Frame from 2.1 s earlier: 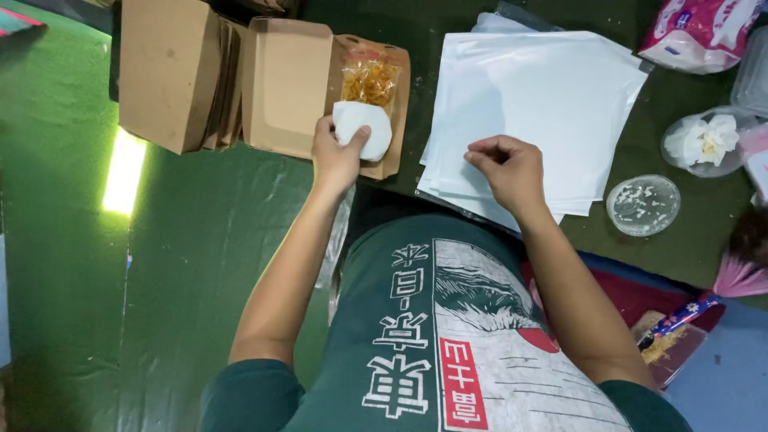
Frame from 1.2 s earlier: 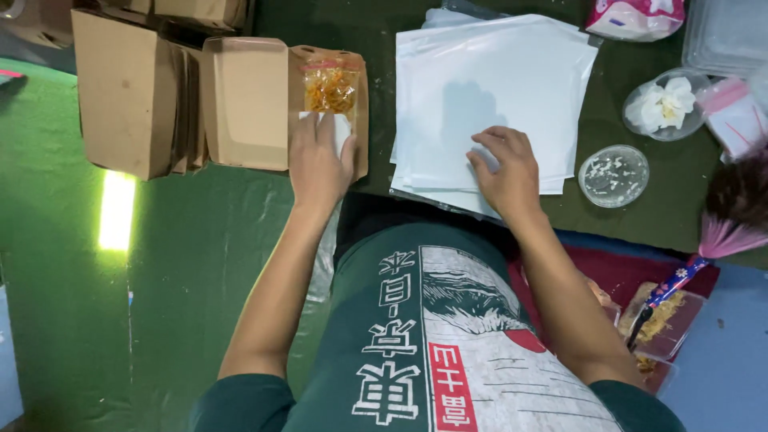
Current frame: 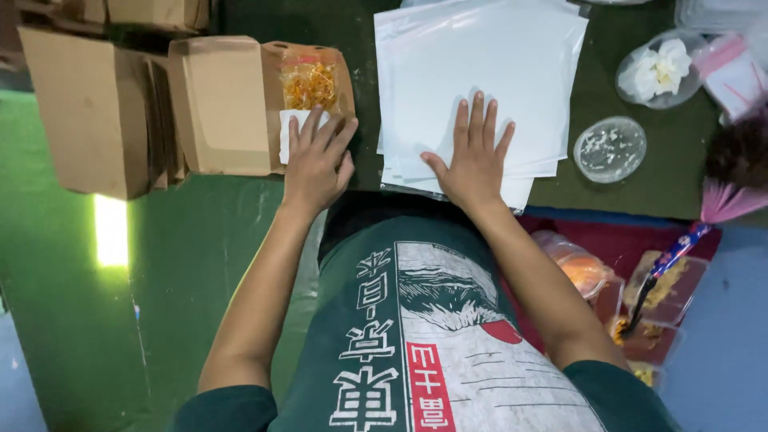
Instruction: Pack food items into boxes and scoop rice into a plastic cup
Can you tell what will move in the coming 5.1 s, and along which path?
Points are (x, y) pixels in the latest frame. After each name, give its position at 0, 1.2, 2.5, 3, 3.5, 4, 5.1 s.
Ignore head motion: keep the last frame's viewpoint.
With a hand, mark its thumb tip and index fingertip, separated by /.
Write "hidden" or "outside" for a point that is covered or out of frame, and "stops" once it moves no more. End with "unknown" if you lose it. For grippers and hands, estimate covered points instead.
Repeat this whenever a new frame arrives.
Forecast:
white paper-wrapped rice portion: (305, 136) (292, 139) (289, 145) (278, 152) (263, 164) stops
left hand: (349, 153)/(358, 120) (281, 174)/(284, 171) (323, 161)/(324, 161) (324, 163)/(320, 163) (329, 172)/(332, 165) (322, 172)/(329, 171) (319, 160)/(331, 164)
right hand: (421, 152)/(462, 104) (333, 181)/(338, 161) (346, 168)/(345, 163) (335, 167)/(339, 165) (337, 169)/(341, 164) (339, 172)/(341, 161) (341, 174)/(337, 172)

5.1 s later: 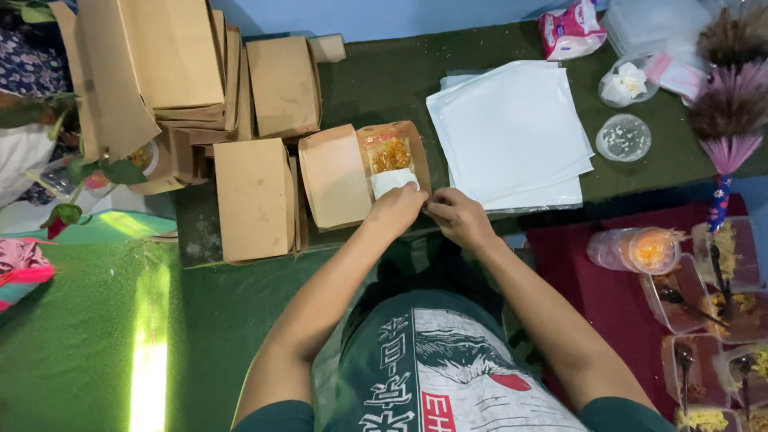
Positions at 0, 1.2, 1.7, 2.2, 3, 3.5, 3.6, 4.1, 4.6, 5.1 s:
brown cardboard food box: (364, 174) (366, 172) (394, 163) (396, 158) (394, 165) (401, 176) (402, 177) (404, 179) (397, 169) (396, 168)
left hand: (411, 200)/(418, 203) (341, 237)/(308, 220) (388, 215)/(387, 196) (411, 209)/(422, 192) (429, 212)/(419, 181) (412, 145)/(392, 136) (417, 146)/(389, 137) (404, 137)/(406, 129) (430, 217)/(434, 179) (413, 220)/(431, 191)
right hand: (429, 208)/(425, 207) (426, 208)/(427, 194) (429, 210)/(430, 197) (430, 209)/(432, 195) (406, 147)/(412, 116) (418, 134)/(412, 128) (417, 136)/(411, 134) (418, 148)/(419, 142) (432, 223)/(432, 205) (437, 215)/(436, 208)

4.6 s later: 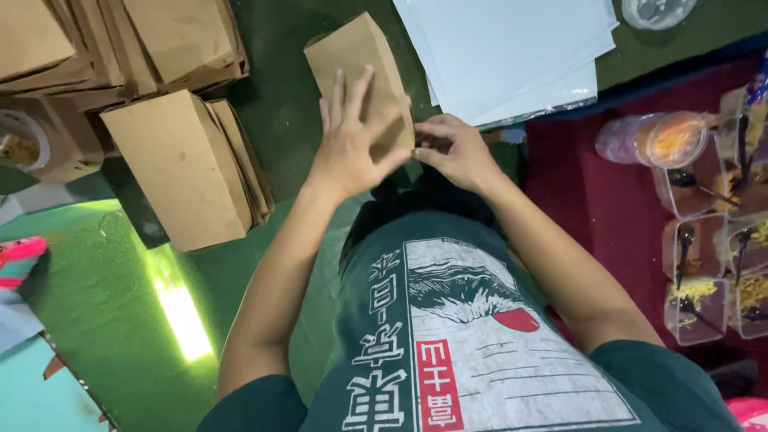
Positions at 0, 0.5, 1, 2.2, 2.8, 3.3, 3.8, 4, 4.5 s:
brown cardboard food box: (360, 90) (360, 89) (360, 85) (364, 94) (358, 92) (355, 90) (349, 93) (352, 92) (303, 123)
left hand: (411, 151)/(410, 100) (393, 153)/(409, 113) (414, 155)/(412, 111) (384, 55)/(359, 24) (376, 47)/(345, 23) (390, 54)/(348, 15) (355, 93)/(309, 65) (359, 142)/(322, 123) (313, 191)/(293, 177)
right hand: (416, 153)/(413, 127) (421, 141)/(419, 132) (420, 95)/(416, 74) (388, 45)/(375, 37) (408, 139)/(395, 115) (407, 120)/(395, 82) (394, 127)/(389, 81) (382, 126)/(383, 80) (338, 166)/(338, 120)

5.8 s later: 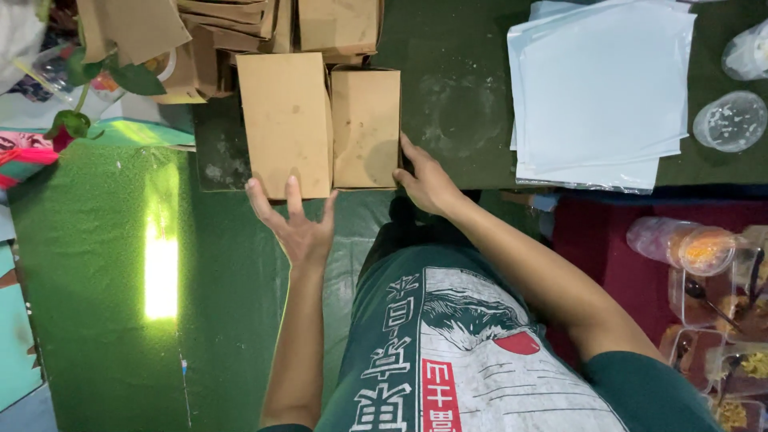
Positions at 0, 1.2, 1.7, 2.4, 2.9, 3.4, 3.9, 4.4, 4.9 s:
second brown cardboard food box: outside outside outside outside outside outside outside (505, 119) (493, 126)
flat unfolded cardboard box blank: (134, 26) outside outside (234, 8) stops
left hand: (337, 190)/(291, 175) (68, 26)/(85, 52) (156, 63)/(123, 22) (392, 25)/outside outside outside (369, 14)/outside (508, 191)/(478, 124) (481, 176)/(455, 119)
right hand: (393, 169)/(400, 130) (459, 195)/(458, 177) (461, 194)/(458, 177) (476, 195)/(475, 177) (489, 195)/(486, 178) (482, 194)/(481, 176) (485, 191)/(485, 173) (506, 159)/(511, 133) (507, 165)/(505, 142)

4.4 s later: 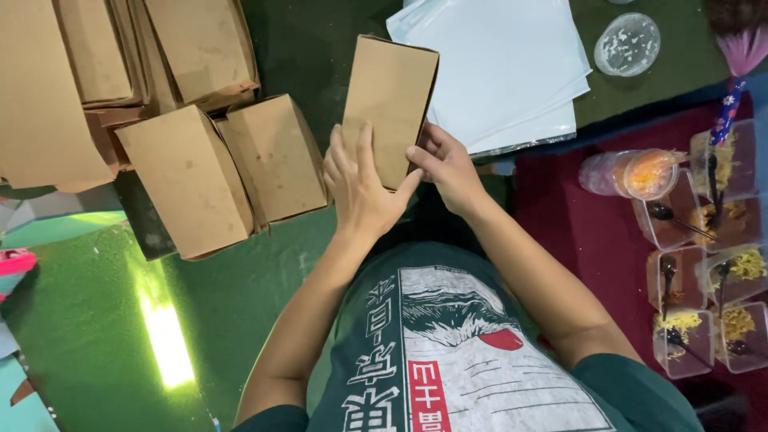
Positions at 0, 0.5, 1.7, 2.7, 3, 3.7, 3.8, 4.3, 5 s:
second brown cardboard food box: (389, 110) (382, 121) (345, 84) (489, 133) stops
left hand: (420, 176)/(365, 123) (384, 171)/(348, 123) (315, 153)/(278, 132) (492, 209)/(494, 207) (530, 228)/(529, 223) (551, 218)/(558, 217) (553, 225)/(562, 226) (549, 228)/(558, 230) (609, 96)/(643, 27)
right hand: (408, 147)/(409, 120) (418, 151)/(413, 128) (424, 145)/(436, 115) (514, 223)/(517, 226) (534, 244)/(529, 244) (520, 271)/(516, 267) (524, 278)/(521, 274) (534, 288)/(533, 281) (590, 312)/(593, 318)

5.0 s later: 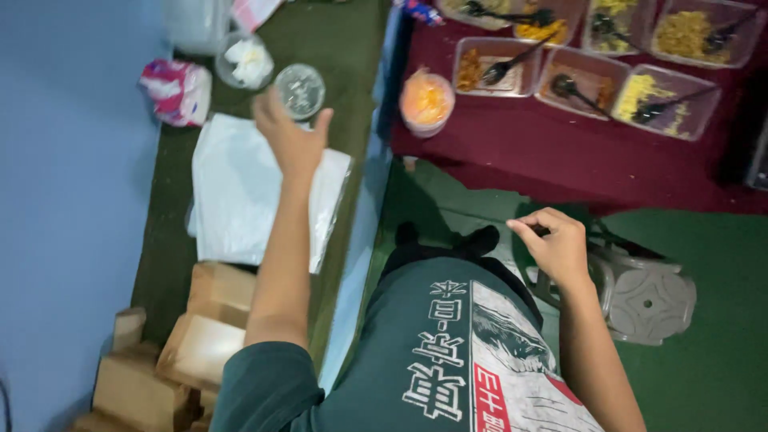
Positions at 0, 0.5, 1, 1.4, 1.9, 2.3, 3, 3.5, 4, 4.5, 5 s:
clear plastic cup: (299, 91) (274, 81) (559, 117) (653, 136) (714, 100) (732, 92) outside outside outside outside outside
left hand: (329, 114)/(272, 88) (298, 82)/(246, 68) (559, 144)/(557, 77) (642, 173)/(655, 98) (694, 140)/(724, 59) (713, 134)/(739, 50) outside outside outside outside outside
right hand: (509, 224)/(517, 224) (579, 252)/(575, 251) (665, 236)/(667, 236) (761, 201)/(765, 197) outside outside outside outside outside outside outside

